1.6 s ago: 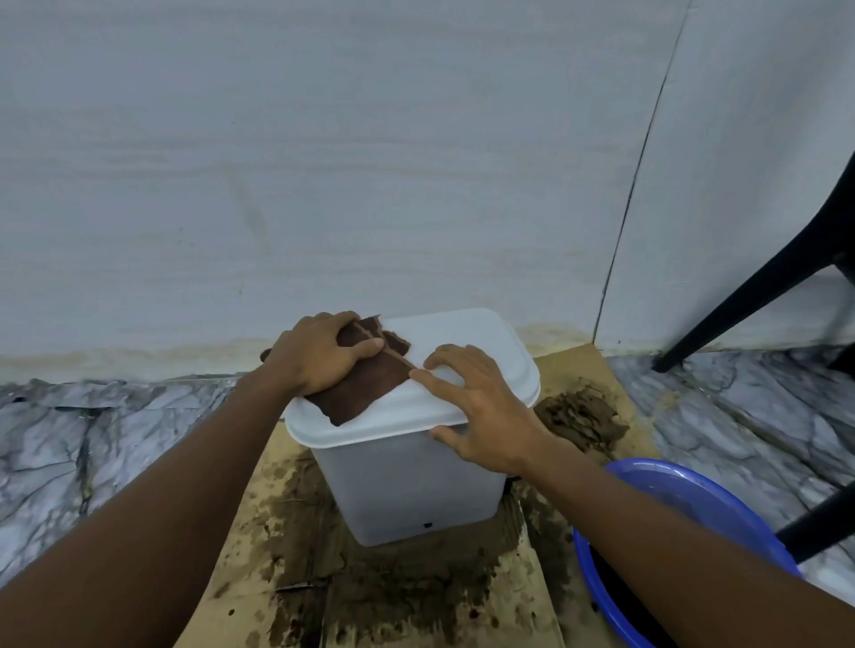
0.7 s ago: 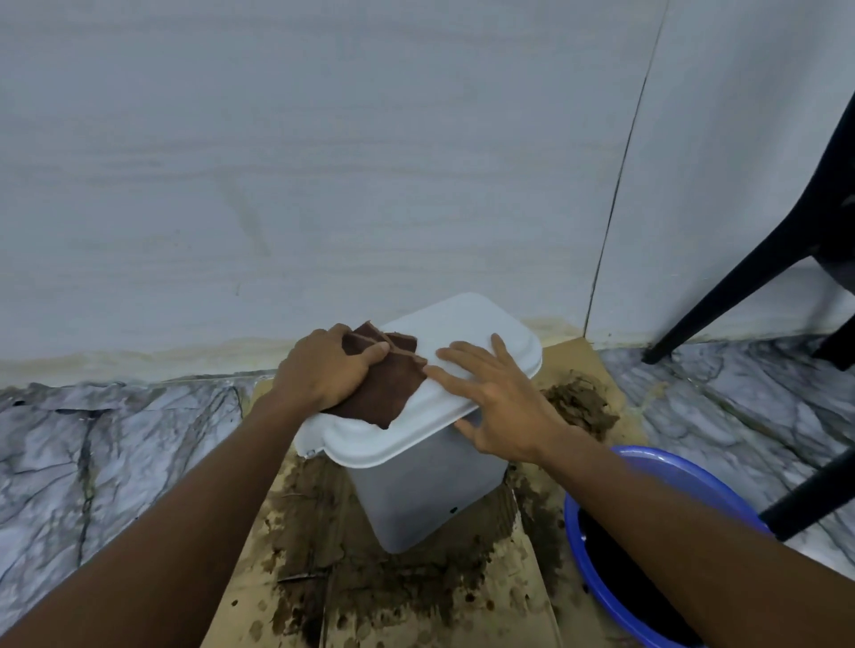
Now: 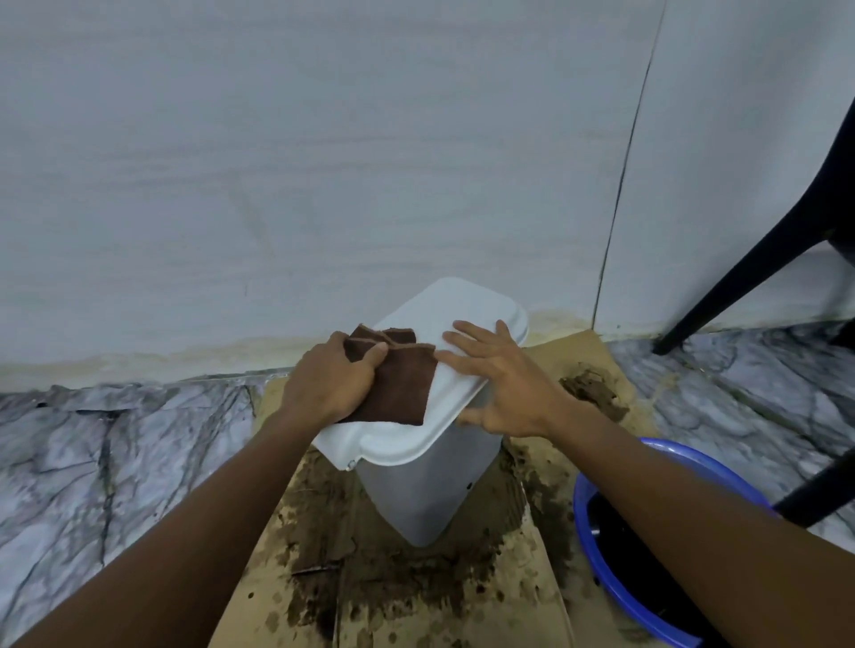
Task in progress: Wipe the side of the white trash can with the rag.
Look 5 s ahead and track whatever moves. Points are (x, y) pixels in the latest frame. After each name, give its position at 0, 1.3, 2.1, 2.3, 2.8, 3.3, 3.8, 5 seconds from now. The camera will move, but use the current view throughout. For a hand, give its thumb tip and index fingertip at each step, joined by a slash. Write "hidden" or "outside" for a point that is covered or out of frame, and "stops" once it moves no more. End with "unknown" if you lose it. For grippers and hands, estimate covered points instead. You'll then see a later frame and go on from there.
white trash can: (425, 408) (441, 416) (436, 412) (423, 419) (415, 430) (418, 415) (415, 381) (428, 356)
brown rag: (390, 377) (430, 375) (408, 353) (391, 364) (385, 379) (393, 357) (410, 281) (390, 306)
left hand: (382, 341)/(359, 347) (425, 336)/(400, 297) (413, 341)/(399, 311) (389, 355)/(362, 324) (392, 384)/(371, 353) (401, 364)/(388, 340) (405, 274)/(409, 279) (400, 326)/(391, 296)
right hand: (448, 409)/(433, 343) (438, 456)/(445, 340) (447, 458)/(451, 353) (451, 462)/(438, 358) (429, 490)/(424, 374) (439, 449)/(431, 363) (442, 336)/(445, 294) (453, 274)/(448, 246)

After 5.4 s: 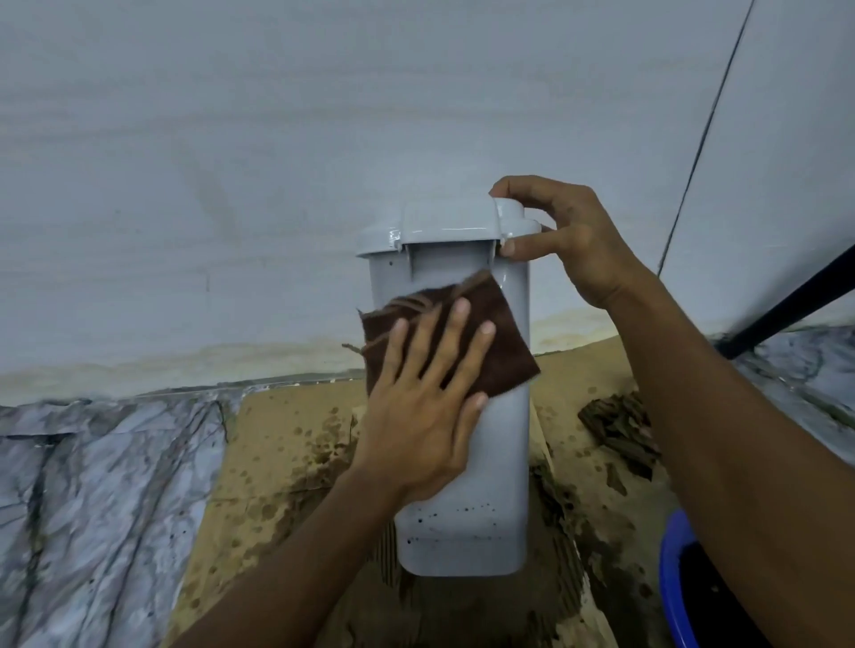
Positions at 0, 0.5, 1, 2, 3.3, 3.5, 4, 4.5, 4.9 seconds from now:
brown rag: (448, 342) (439, 343) (429, 318) (434, 341) (451, 398) (453, 491) (432, 399) (447, 453) (452, 509)
left hand: (479, 385)/(478, 318) (475, 380)/(465, 310) (445, 350)/(430, 280) (457, 376)/(437, 305) (479, 434)/(469, 364) (482, 531)/(498, 470) (446, 434)/(433, 365) (458, 487)/(468, 423) (469, 549)/(488, 488)
right hand: (501, 255)/(496, 218) (485, 256)/(477, 218) (488, 254)/(481, 215) (487, 253)/(484, 216) (485, 258)/(482, 223) (489, 261)/(486, 222) (485, 261)/(481, 220) (491, 255)/(488, 219) (486, 263)/(484, 225)

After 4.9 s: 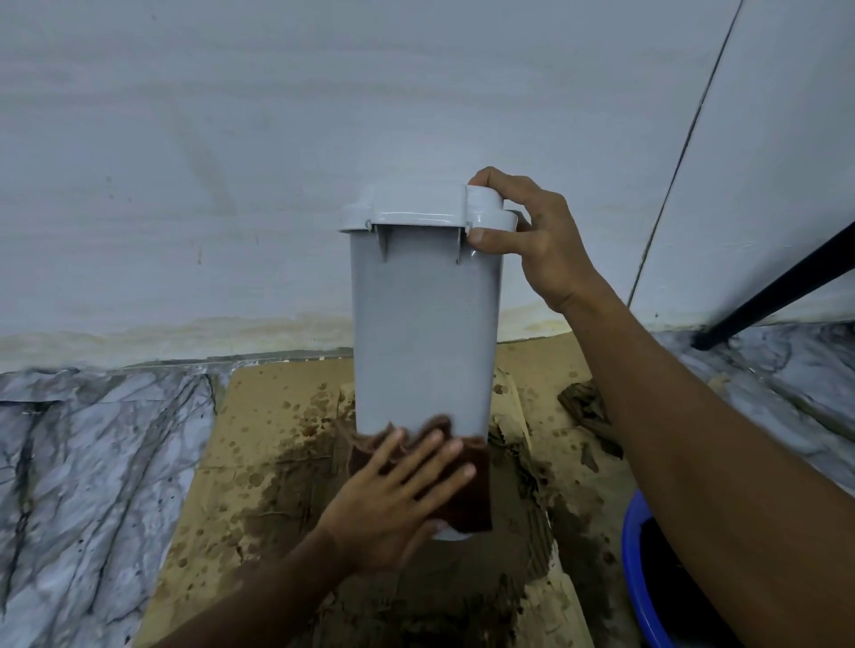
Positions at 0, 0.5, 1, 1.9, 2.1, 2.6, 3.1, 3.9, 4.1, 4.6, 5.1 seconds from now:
white trash can: (425, 355) (424, 363) (418, 362) (412, 461) (411, 488) (414, 498) (413, 481) (427, 488) (421, 481) (452, 489) (453, 471)
brown rag: (430, 474) (433, 331) (402, 357) (386, 322) (381, 382) (369, 372) (345, 364) (385, 344) (369, 327) (378, 371) (427, 320)
left hand: (444, 512)/(464, 455) (458, 369)/(449, 299) (416, 388)/(393, 322) (383, 304)/(409, 289) (396, 394)/(406, 341) (390, 386)/(370, 332) (371, 356)/(352, 338) (411, 352)/(388, 304) (401, 325)/(367, 288) (411, 369)/(365, 323) (483, 321)/(489, 284)
right hand: (469, 240)/(469, 204) (470, 241)/(470, 201) (461, 243)/(464, 202) (457, 468)/(454, 368) (464, 576)/(439, 443) outside/(403, 448) (404, 647)/(404, 443) outside/(427, 436) (463, 645)/(415, 450) outside/(459, 430) (454, 616)/(454, 427)

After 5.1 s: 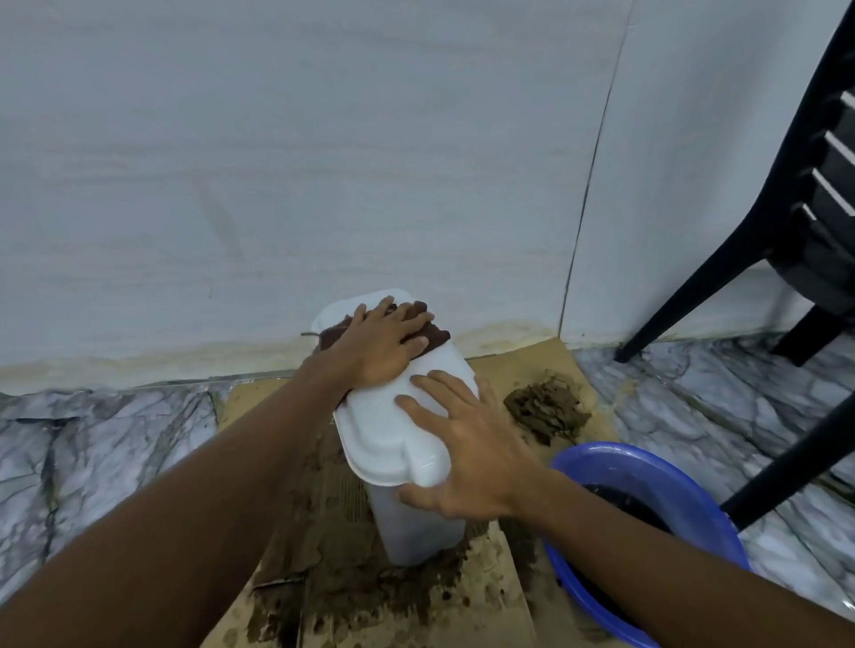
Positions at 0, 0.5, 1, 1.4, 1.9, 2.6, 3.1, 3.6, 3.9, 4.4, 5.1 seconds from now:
white trash can: (401, 425) (396, 418) (391, 417) (396, 416) (386, 406) (390, 396) (396, 377) stops
brown rag: (387, 334) (361, 345) (359, 369) (357, 341) (339, 361) (345, 339) (348, 325) (346, 355) (407, 373) (419, 356) (417, 431)
left hand: (423, 333)/(429, 310) (400, 315)/(399, 307) (395, 352)/(395, 325) (403, 311)/(399, 314) (364, 323)/(352, 305) (374, 313)/(367, 299) (370, 325)/(353, 287) (373, 363)/(346, 324) (432, 392)/(431, 353) (446, 375)/(443, 334) (436, 455)/(456, 425)
right hand: (395, 489)/(398, 392) (458, 443)/(433, 374) (395, 451)/(396, 368) (403, 441)/(400, 368) (421, 424)/(417, 340) (412, 374)/(417, 325) (416, 327)/(424, 291) (420, 309)/(428, 279) stops

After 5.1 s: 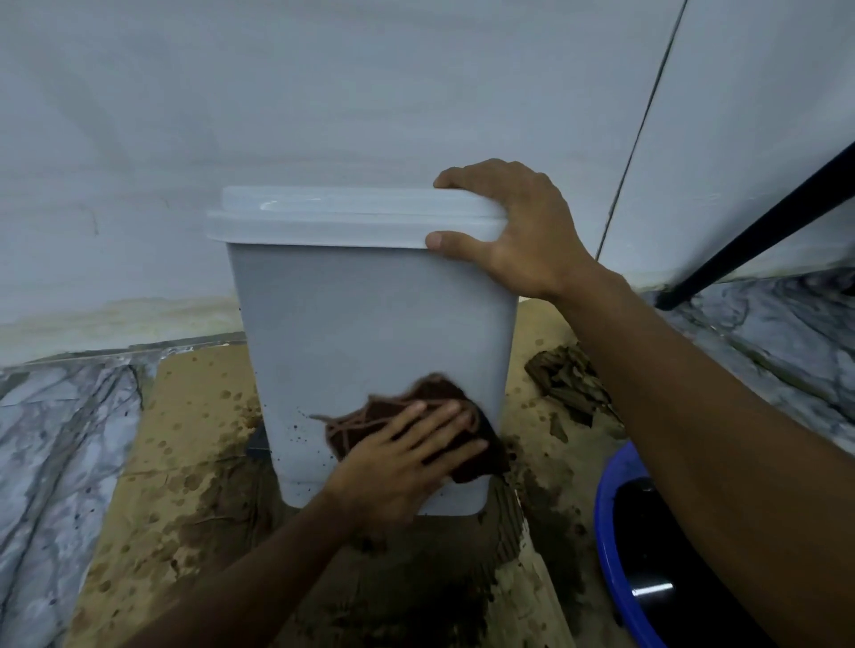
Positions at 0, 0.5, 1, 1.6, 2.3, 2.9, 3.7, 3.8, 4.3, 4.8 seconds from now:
brown rag: (417, 430) (426, 405) (433, 424) (427, 462) (406, 455) (352, 350) (324, 415) (331, 431) (330, 460) (322, 464)
left hand: (448, 464)/(477, 422) (463, 440)/(481, 390) (468, 468)/(493, 417) (450, 497)/(490, 458) (418, 491)/(459, 455) (388, 367)/(379, 307) (351, 399)/(288, 383) (361, 410)/(297, 401) (332, 436)/(282, 457) (310, 442)/(273, 474)

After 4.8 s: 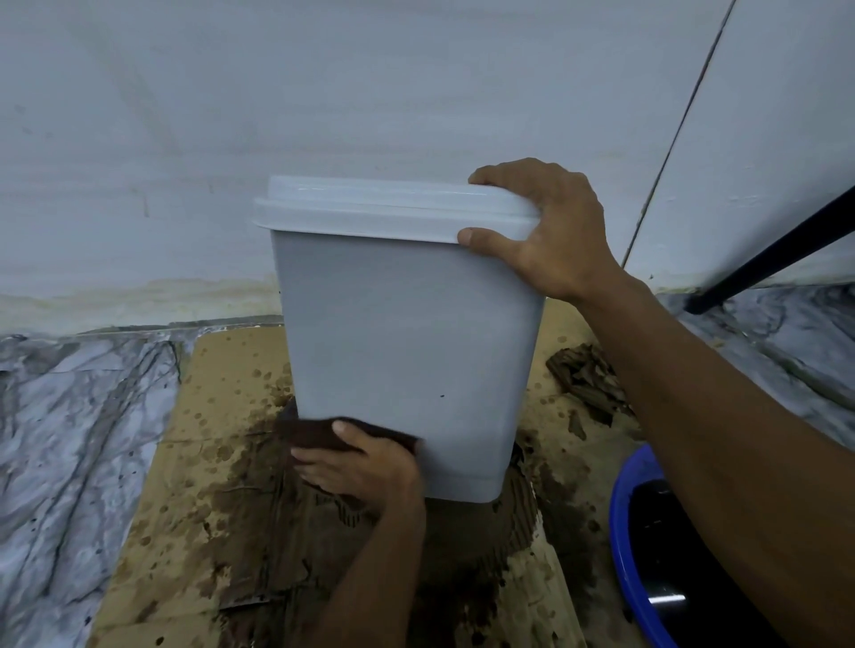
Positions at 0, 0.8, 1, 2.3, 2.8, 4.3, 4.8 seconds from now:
white trash can: (403, 338) (408, 334) (406, 333) (406, 337) (401, 348) (408, 392) (392, 438)
brown rag: (347, 444) (454, 422) (404, 450) (462, 399) (323, 309) (357, 263) (318, 337)
left hand: (337, 422)/(301, 450) (477, 462)/(509, 421) (412, 483)/(452, 451) (493, 433)/(522, 391) (321, 269)/(264, 253) (409, 221)/(391, 211) (364, 262)/(323, 270)
right hand: (461, 224)/(473, 181) (462, 219)/(476, 181) (460, 218)/(474, 178) (465, 223)/(478, 177) (458, 246)/(475, 188) (432, 405)/(434, 294) (492, 433)/(455, 331)

